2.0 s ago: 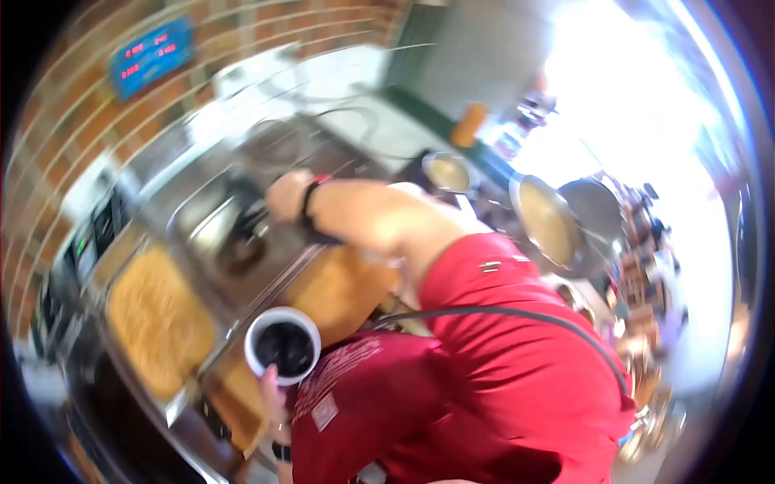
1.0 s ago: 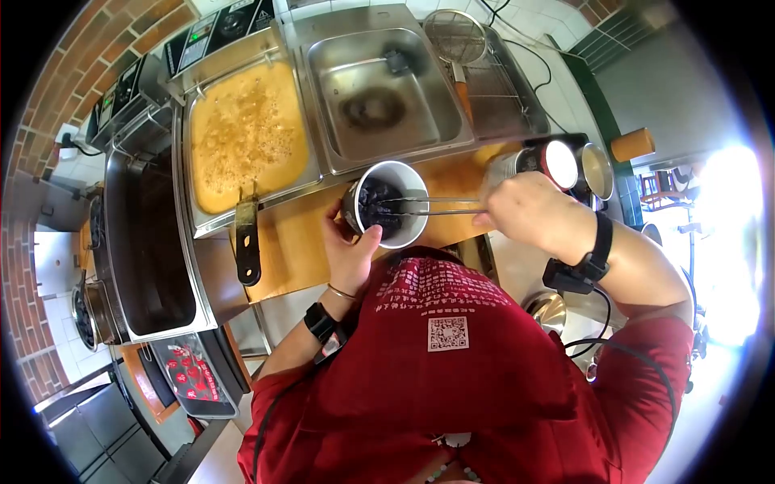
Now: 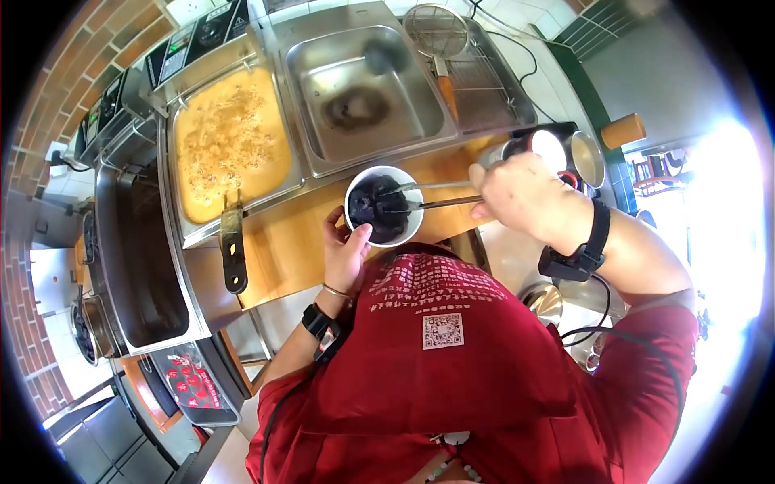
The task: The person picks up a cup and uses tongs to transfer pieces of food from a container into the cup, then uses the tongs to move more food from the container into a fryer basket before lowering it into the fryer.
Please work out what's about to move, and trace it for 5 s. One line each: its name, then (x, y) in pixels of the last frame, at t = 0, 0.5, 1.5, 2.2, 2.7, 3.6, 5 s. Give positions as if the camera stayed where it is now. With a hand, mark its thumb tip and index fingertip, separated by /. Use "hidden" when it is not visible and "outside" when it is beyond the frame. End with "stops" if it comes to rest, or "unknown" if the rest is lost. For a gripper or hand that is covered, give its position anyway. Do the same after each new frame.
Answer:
paper cup: (383, 207) (375, 205) (361, 231) stops
metal tongs with red handles: (448, 194) (470, 186) (396, 93) (362, 111) (399, 133) (400, 176) (365, 192)
fryer basket with black handle: (232, 179) (232, 179) (232, 179) (232, 179) (221, 184) (208, 154) (208, 121)
left hand: (365, 225)/(343, 207) (349, 222)/(347, 206) (339, 246)/(332, 233) (350, 229)/(341, 221) (203, 257)/(250, 248) (227, 265)/(236, 250) (155, 224)/(206, 217)
right hand: (486, 207)/(497, 187) (515, 207)/(520, 168) (426, 113)/(444, 89) (395, 130)/(396, 97) (426, 179)/(419, 172) (430, 232)/(425, 219) (389, 252)/(389, 239)

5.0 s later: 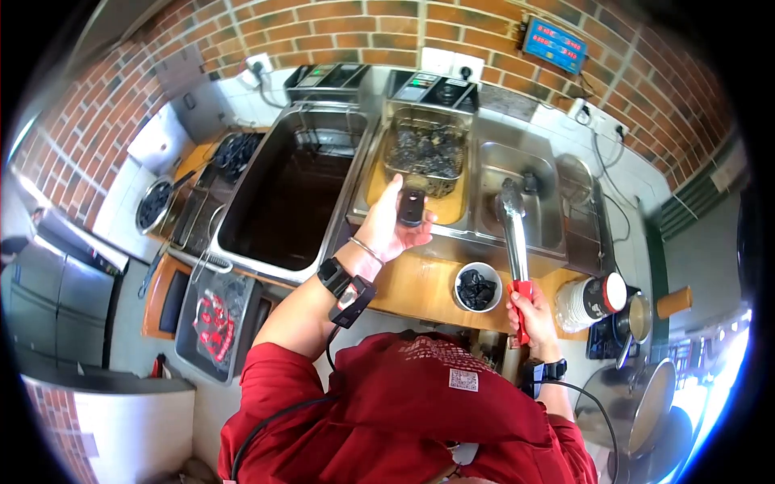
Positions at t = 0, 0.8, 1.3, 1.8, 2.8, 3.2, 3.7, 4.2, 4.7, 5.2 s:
metal tongs with red handles: (517, 252) (480, 203) (439, 201) (474, 190) (435, 142) (444, 147) (450, 147) (386, 113) (441, 154) (391, 116)
fryer basket with blue handle: (194, 221) (194, 221) (188, 219) (164, 236) (244, 140) (275, 134) (306, 136) (319, 135) stops
left hand: (395, 176)/(429, 201) (159, 269)/(145, 262) (151, 264)/(146, 264) (122, 283)/(116, 289) (190, 253)/(192, 241) (238, 224)/(236, 208) (269, 212)/(265, 198) (279, 209)/(276, 196) stops
right hand: (514, 295)/(514, 289) (469, 237)/(472, 234) (429, 233)/(434, 235) (460, 201)/(472, 206) (457, 155)/(468, 135) (470, 164)/(476, 147) (481, 166)/(480, 147) (411, 136)/(422, 115) (459, 173)/(474, 163) (414, 137)/(430, 125)

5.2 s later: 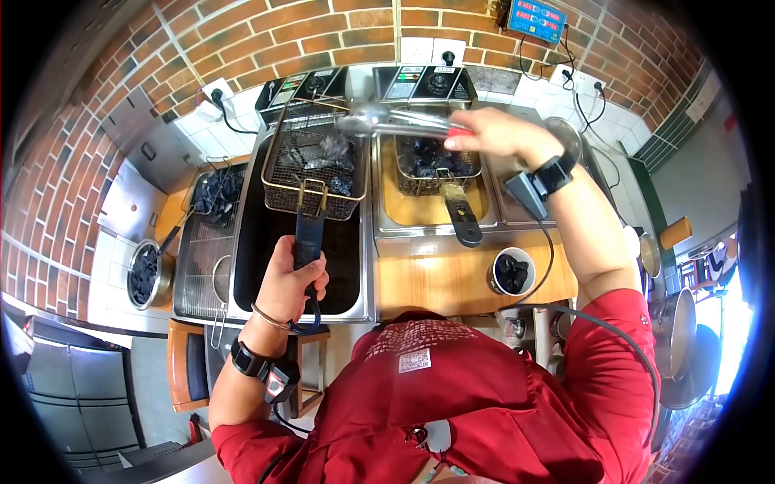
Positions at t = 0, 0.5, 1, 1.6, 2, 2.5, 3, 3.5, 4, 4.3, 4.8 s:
metal tongs with red handles: (412, 123) (455, 141) (419, 116) (467, 142) (469, 141) (462, 121) (377, 143) (400, 147) (475, 129) (464, 132) (471, 132)
fryer basket with blue handle: (315, 157) (307, 161) (313, 160) (309, 163) (306, 163) (303, 164) (296, 171) (301, 168) (295, 173) (300, 175) (302, 173)
right hand: (448, 145)/(453, 127) (476, 158)/(487, 146) (456, 139)/(463, 125) (481, 157)/(496, 152) (494, 163)/(504, 165) (494, 152)/(512, 145) (417, 163)/(431, 135) (436, 164)/(445, 135) (497, 147)/(520, 133) (481, 142)/(510, 144) (495, 149)/(512, 147)

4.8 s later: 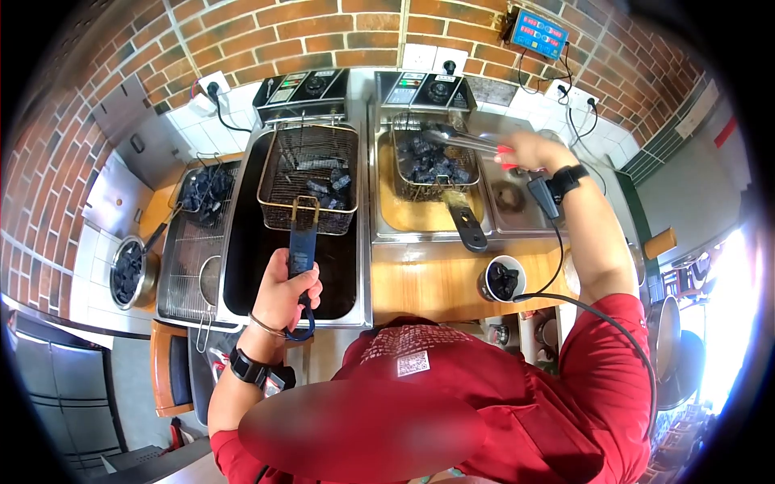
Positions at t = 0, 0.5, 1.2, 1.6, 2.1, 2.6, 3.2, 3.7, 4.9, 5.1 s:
metal tongs with red handles: (472, 142) (420, 128) (457, 139) (461, 132) (464, 140) (437, 131) (465, 145) (421, 146) (457, 157) (449, 155)
fryer basket with blue handle: (309, 173) (310, 176) (309, 178) (311, 177) (313, 175) (311, 179) (310, 182) (310, 185) (293, 226) (294, 223)
left hand: (316, 271)/(307, 262) (316, 277)/(304, 263) (318, 280)/(307, 267) (323, 277)/(311, 265) (323, 275)/(313, 262) (321, 277)/(311, 263) (321, 282)/(309, 269) (315, 286)/(304, 273) (294, 341)/(275, 319) (292, 333)/(277, 317)
right hand: (495, 159)/(510, 158) (452, 150)/(465, 139) (473, 149)/(475, 136) (491, 149)/(497, 140) (484, 161)/(500, 149) (472, 156)/(487, 148) (484, 158)/(491, 158) (448, 165)/(475, 165) (484, 179)/(497, 164) (475, 174)/(486, 157)

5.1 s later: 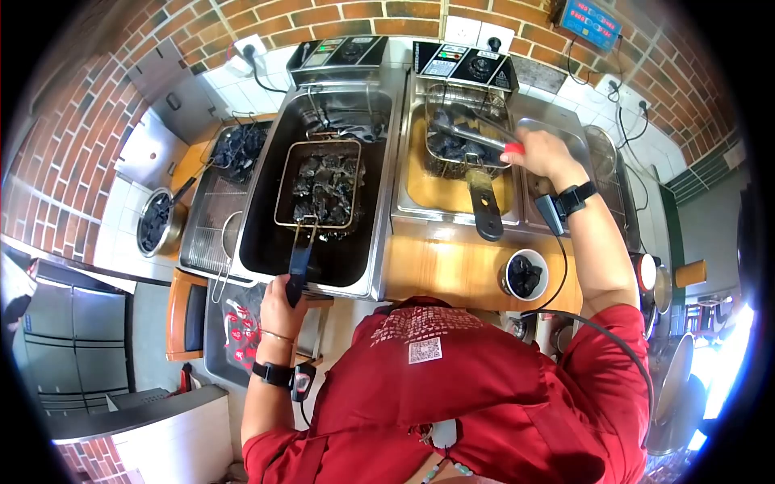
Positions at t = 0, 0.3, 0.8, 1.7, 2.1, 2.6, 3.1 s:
fryer basket with blue handle: (320, 186) (320, 191) (336, 187) stops
left hand: (297, 295)/(284, 277) (294, 301)/(283, 282) (317, 176)/(305, 161) (347, 56)/(345, 44) (347, 56)/(347, 43) (339, 63)/(340, 43) (289, 127)/(282, 114)
right hand: (507, 158)/(522, 142) (507, 157)/(518, 136) (512, 174)/(515, 132) (531, 171)/(530, 138) (531, 166)/(529, 135) (531, 157)/(529, 133) (530, 153)/(528, 125)

